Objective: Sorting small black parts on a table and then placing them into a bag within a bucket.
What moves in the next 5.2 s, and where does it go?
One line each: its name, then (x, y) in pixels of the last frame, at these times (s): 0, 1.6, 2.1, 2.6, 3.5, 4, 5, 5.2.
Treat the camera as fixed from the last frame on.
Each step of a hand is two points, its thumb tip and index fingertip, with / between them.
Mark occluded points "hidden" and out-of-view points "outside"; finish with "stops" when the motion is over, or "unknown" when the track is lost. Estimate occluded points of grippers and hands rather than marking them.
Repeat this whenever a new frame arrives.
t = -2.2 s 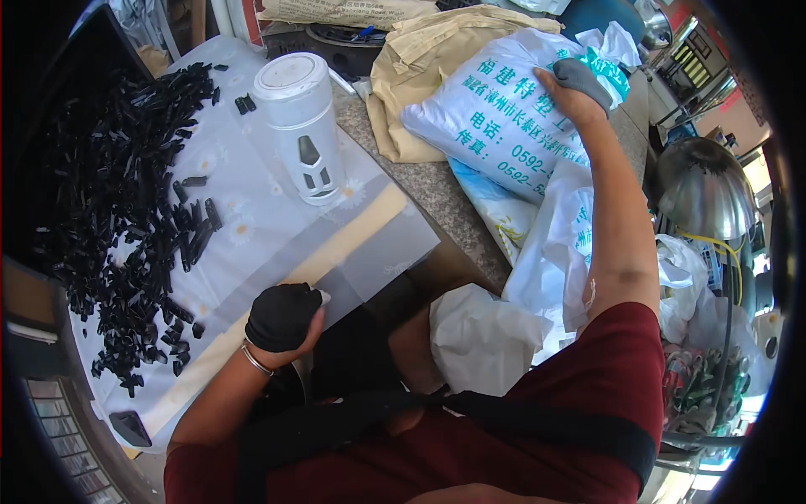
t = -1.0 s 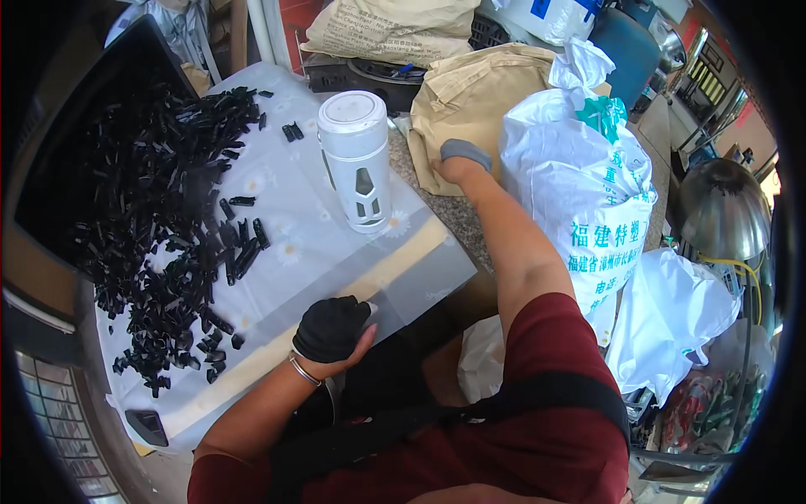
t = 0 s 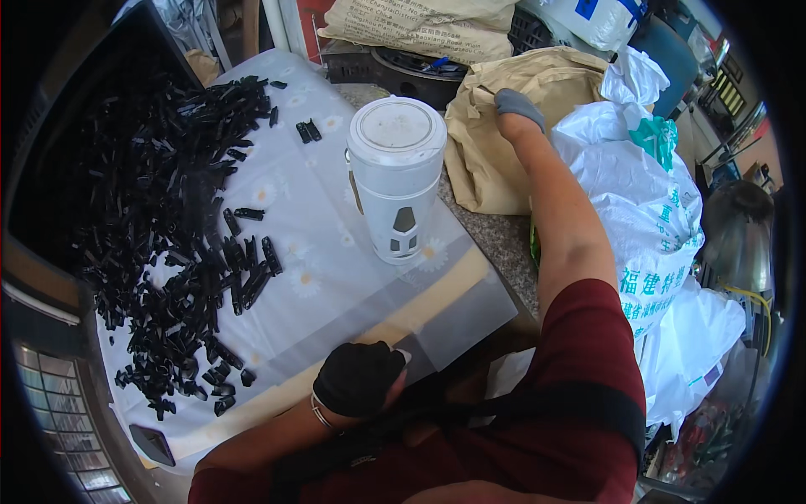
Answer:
brown paper sack with woven lining: (510, 126) hidden hidden hidden (210, 465) (217, 474) stops
left hand: (400, 376)/(392, 364) (453, 434)/(499, 384) unknown

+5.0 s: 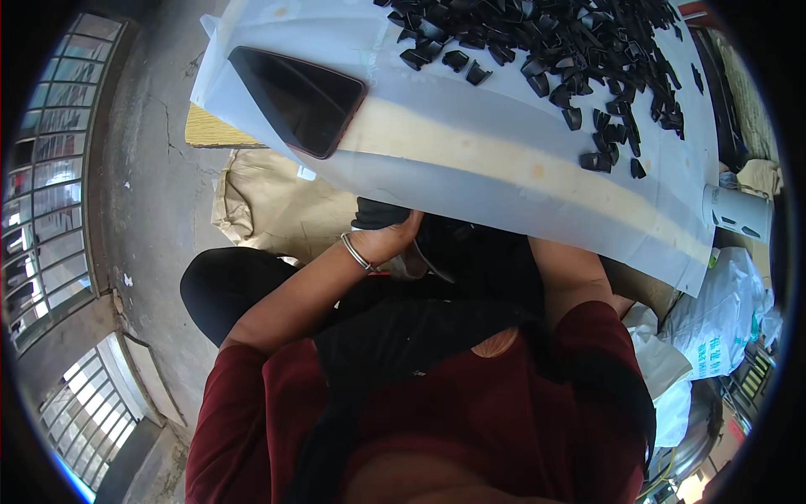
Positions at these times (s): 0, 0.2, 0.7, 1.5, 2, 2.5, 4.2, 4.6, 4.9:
brown paper sack with woven lining: (290, 208) (299, 206) (389, 219) (357, 171) (243, 241) (161, 444) (258, 361) (255, 365) (258, 351)
white plastic bucket: hidden hidden hidden (438, 254) (371, 295) outside (289, 466) (281, 470) (295, 457)
left hand: (415, 204)/(415, 187) (461, 217)/(465, 199) (446, 236)/(434, 218) (366, 222)/(386, 230) (293, 302)/(318, 291) (242, 484)/(264, 438) (296, 422)/(341, 400) (299, 436)/(357, 413) (287, 424)/(346, 397)

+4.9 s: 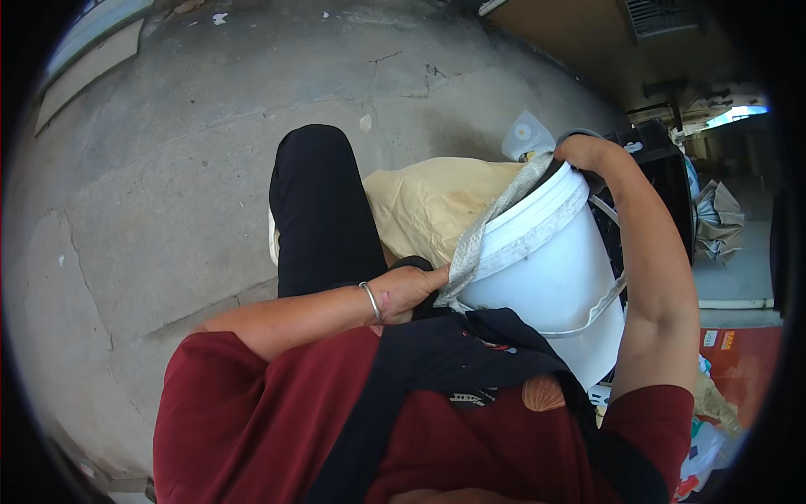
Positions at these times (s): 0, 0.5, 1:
brown paper sack with woven lining: (441, 208) (451, 206) (442, 190)
white plastic bucket: (548, 258) (559, 248) (549, 239)
left hand: (461, 256)/(463, 290) (466, 273)/(467, 299) (461, 246)/(466, 272)
right hand: (566, 149)/(572, 154) (547, 126)/(554, 136) (546, 127)/(554, 137)

